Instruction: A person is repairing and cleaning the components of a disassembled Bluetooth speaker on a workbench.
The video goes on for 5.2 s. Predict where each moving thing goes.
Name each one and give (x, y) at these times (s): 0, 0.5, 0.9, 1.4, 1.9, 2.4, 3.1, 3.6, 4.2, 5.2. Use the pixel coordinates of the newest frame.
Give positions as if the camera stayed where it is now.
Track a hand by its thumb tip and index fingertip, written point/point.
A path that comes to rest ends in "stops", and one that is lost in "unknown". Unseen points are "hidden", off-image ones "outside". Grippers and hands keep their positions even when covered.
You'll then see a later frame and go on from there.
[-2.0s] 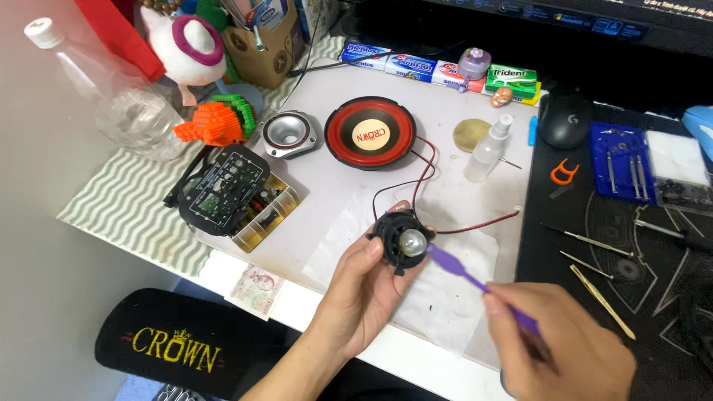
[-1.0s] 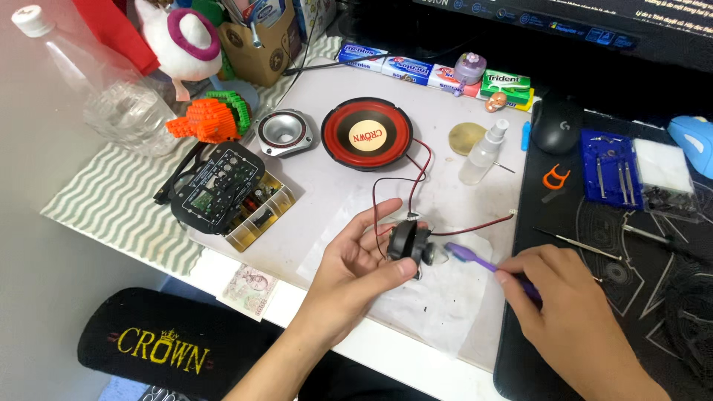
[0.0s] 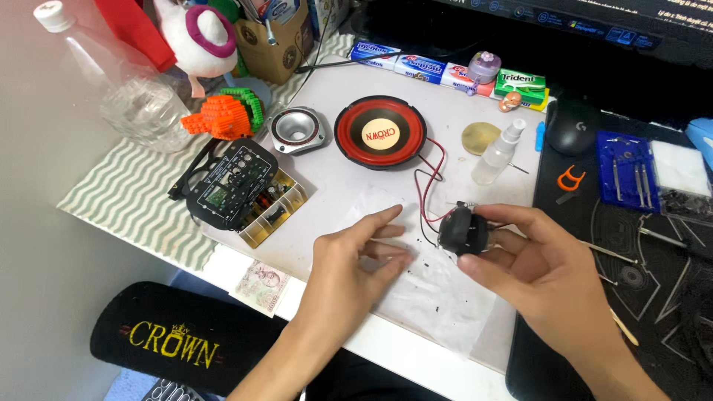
small black tweeter with silver tip: (463, 232) (463, 241) (449, 257) (450, 264) (448, 267) (450, 268) (451, 270) (455, 280) (459, 285) (466, 258)
left hand: (412, 260)/(403, 209) (445, 267)/(434, 242) (443, 290)/(452, 212) (441, 304)/(446, 233) (436, 305)/(452, 232) (445, 313)/(451, 239) (445, 310)/(454, 232) (451, 321)/(459, 248) (459, 325)/(464, 256) (461, 288)/(441, 261)
right hand: (465, 269)/(474, 214) (456, 276)/(476, 227) (456, 280)/(461, 249) (448, 301)/(479, 244) (456, 301)/(480, 243) (463, 299)/(483, 247) (463, 297)/(464, 259) (462, 299)/(468, 252) (466, 303)/(469, 255) (464, 275)/(492, 236)

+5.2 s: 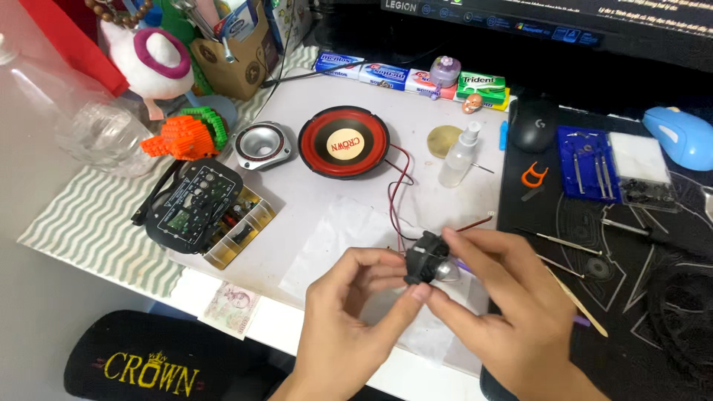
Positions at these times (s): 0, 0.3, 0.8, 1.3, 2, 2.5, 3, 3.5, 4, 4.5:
small black tweeter with silver tip: (428, 260) (415, 245) (419, 254) (417, 259) (415, 249) (410, 260) (418, 248) (419, 246) (421, 254) (427, 247)
left hand: (423, 290)/(404, 264) (394, 260)/(390, 243) (396, 255)/(403, 241) (400, 261)/(404, 242) (395, 250)/(402, 228) (391, 244)/(403, 235) (399, 254)/(405, 224) (399, 257)/(401, 228) (400, 253)/(406, 235) (409, 296)/(406, 207)
right hand: (428, 276)/(450, 236) (452, 267)/(452, 230) (445, 264)/(437, 239) (443, 268)/(438, 251) (439, 272)/(445, 251) (443, 284)/(434, 268) (449, 269)/(447, 257) (444, 266)/(464, 230) (451, 257)/(447, 245) (462, 250)/(449, 235)

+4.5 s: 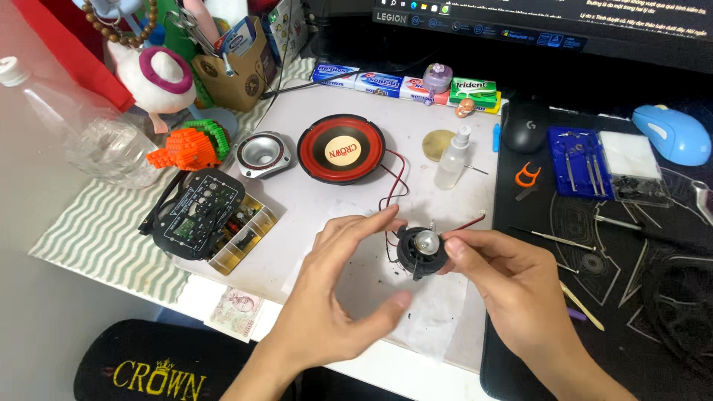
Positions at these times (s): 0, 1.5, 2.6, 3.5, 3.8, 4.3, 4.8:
small black tweeter with silver tip: (422, 250) (429, 248) (421, 251) (423, 257) (428, 257) (427, 255) (465, 156)
left hand: (403, 296)/(397, 210) (404, 261)/(398, 246) (410, 281)/(396, 240) (415, 282)/(405, 255) (425, 280)/(412, 256) (423, 278)/(410, 256) (316, 209)/(293, 192)
right hand: (456, 251)/(443, 236) (457, 253)/(445, 236) (454, 252)/(443, 241) (432, 279)/(437, 252) (441, 280)/(438, 256) (438, 279)/(436, 259) (471, 201)/(484, 174)

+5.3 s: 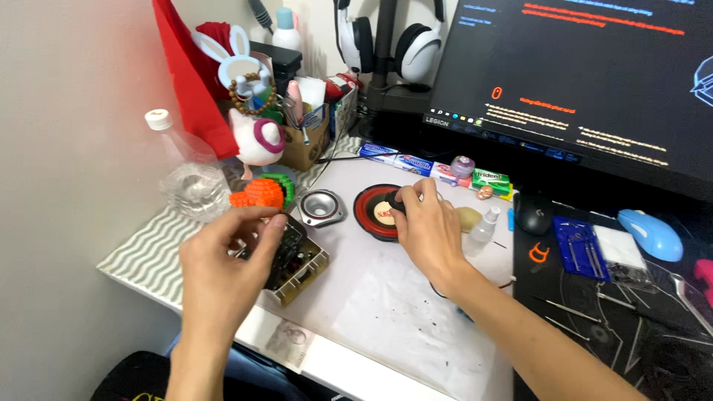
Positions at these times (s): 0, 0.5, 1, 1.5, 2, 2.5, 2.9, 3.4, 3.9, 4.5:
small black tweeter with silver tip: (403, 205) (385, 206) (385, 206) (386, 197) (404, 261) (400, 258) (411, 262) (418, 265) stops
purple toothbrush: (507, 338) (507, 338) (507, 338) (507, 338) (507, 338) (520, 347) (524, 337) (506, 313) (498, 318) (496, 323)
red and black Crown speaker with wires: (387, 212) (383, 210) (385, 207) (382, 198) (393, 254) (393, 249) (406, 253) (415, 258) stops
left hand: (280, 222)/(278, 217) (194, 229)/(191, 219) (237, 249)/(235, 232) (289, 219)/(297, 205) (407, 252)/(390, 219) (406, 257)/(390, 222) (418, 260)/(398, 229) (431, 269)/(404, 231) stops
right hand: (395, 211)/(403, 200) (380, 249)/(357, 164) (391, 246)/(355, 166) (405, 236)/(346, 152) (425, 294)/(357, 210) (517, 354)/(513, 344) (526, 351)/(519, 334) (502, 319)/(490, 307) (489, 324)/(479, 314) (488, 329)/(482, 320)

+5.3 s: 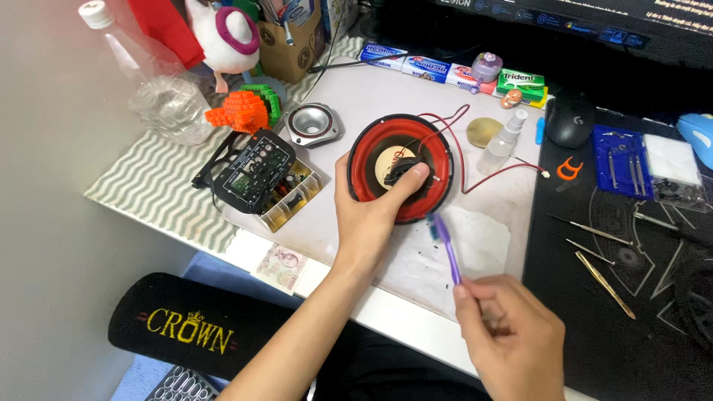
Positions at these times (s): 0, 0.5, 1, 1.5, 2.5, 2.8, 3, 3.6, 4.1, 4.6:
small black tweeter with silver tip: (405, 173) (415, 178) (411, 179) (413, 181) (415, 187) (418, 188) (423, 188) (418, 188) (406, 171) (375, 84)
purple toothbrush: (459, 287) (461, 291) (467, 292) (466, 285) (473, 300) (473, 292) (468, 292) (476, 304) (484, 308) (491, 301)
red and black Crown speaker with wires: (400, 169) (408, 172) (406, 173) (407, 177) (408, 181) (412, 183) (415, 182) (411, 183) (397, 164) (377, 82)
left hand: (421, 169)/(375, 147) (433, 176)/(381, 148) (430, 177)/(379, 149) (430, 180)/(381, 152) (428, 182)/(387, 158) (435, 186)/(387, 160) (441, 187)/(386, 157) (435, 186)/(385, 158) (417, 166)/(377, 139) (386, 68)/(383, 77)
right hand: (460, 289)/(460, 297) (465, 293)/(461, 301) (471, 293)/(467, 299) (473, 287)/(467, 292) (474, 306)/(477, 315) (474, 297)/(475, 303) (471, 298)/(469, 306) (478, 313)/(477, 320) (490, 323)/(488, 324) (486, 295)/(485, 293)

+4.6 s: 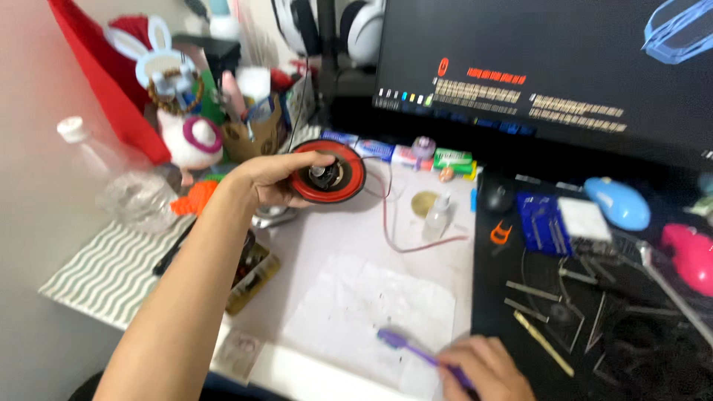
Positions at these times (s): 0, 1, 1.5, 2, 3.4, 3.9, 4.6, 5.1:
purple toothbrush: (446, 368) (428, 365) stops
silver and black tweeter horn: (271, 214) (271, 214) (274, 202) (290, 201) (340, 294) (335, 306) (337, 310) (347, 316)
small clear spray bottle: (437, 219) (437, 219) (437, 219) (437, 219) (440, 264) (444, 325) (430, 346) (423, 334)
left hand: (332, 161)/(332, 166) (331, 147)/(309, 159) (285, 228)/(281, 169) (295, 240)/(307, 159) (313, 276)/(357, 257) (304, 272)/(348, 266) (301, 274)/(349, 268) (313, 272)/(366, 269)
right hand: (440, 362)/(439, 360) (434, 234)/(443, 225) (377, 185)/(376, 178) (417, 174)/(435, 132) (432, 264)/(412, 216) (410, 336)/(396, 302) (409, 354)/(396, 299) (398, 345)/(391, 299)

